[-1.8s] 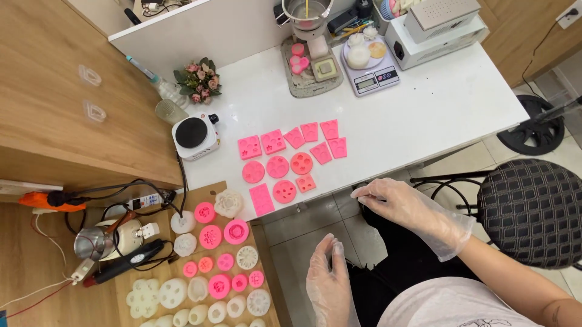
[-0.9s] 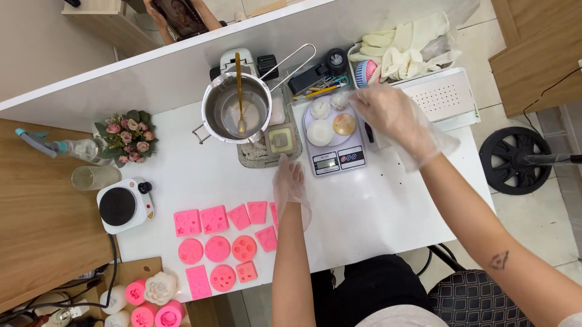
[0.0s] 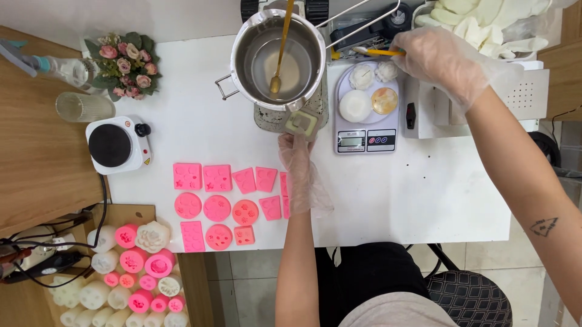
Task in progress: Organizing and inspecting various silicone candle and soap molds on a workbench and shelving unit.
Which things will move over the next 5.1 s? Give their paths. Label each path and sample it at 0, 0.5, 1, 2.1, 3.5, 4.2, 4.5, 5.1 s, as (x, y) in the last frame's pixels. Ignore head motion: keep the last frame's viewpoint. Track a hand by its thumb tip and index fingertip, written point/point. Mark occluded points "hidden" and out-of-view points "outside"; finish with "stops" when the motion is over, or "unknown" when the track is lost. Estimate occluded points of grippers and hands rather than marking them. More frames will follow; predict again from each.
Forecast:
grey square silicone mold with pale yellow wax: (301, 124) (305, 164) (293, 207) (279, 216) (339, 196) stops
yellow-handled craft knife: (382, 52) (366, 175) (322, 217) (301, 217) (347, 209) (346, 204) (346, 203) (348, 207)
left hand: (300, 129)/(297, 133) (285, 173)/(274, 155) (255, 204)/(279, 179) (246, 212)/(270, 188) (351, 210)/(323, 186) stops
right hand: (396, 60)/(399, 51) (376, 186)/(382, 178) (340, 249)/(326, 234) (327, 255)/(294, 227) (363, 232)/(351, 206) (354, 219)/(352, 200) (351, 220)/(351, 199) (359, 232)/(353, 205)

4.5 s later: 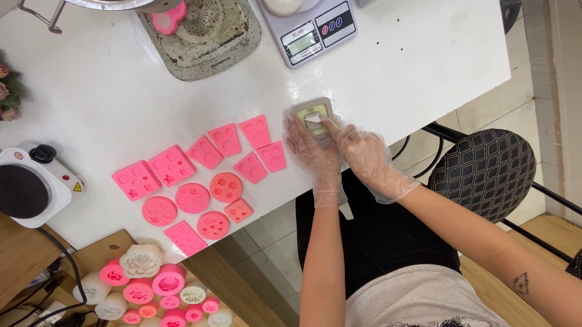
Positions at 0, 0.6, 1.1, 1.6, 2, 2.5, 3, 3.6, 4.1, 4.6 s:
right hand: (338, 137)/(329, 114) (353, 147)/(334, 120) (345, 141)/(330, 113) (352, 145)/(333, 118) (346, 139)/(330, 111) (353, 144)/(334, 117) (356, 149)/(337, 121) (349, 146)/(334, 118) stops

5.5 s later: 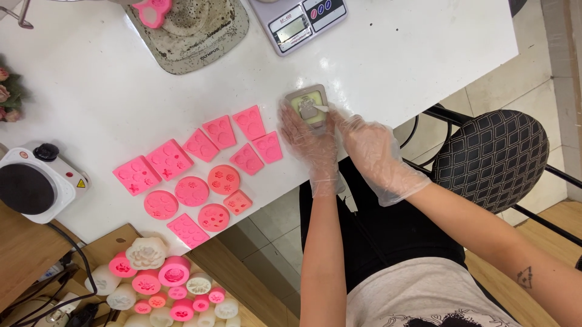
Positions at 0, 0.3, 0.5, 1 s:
right hand: (353, 132)/(332, 102) (352, 127)/(331, 101) (351, 133)/(328, 110) (345, 131)/(321, 111)

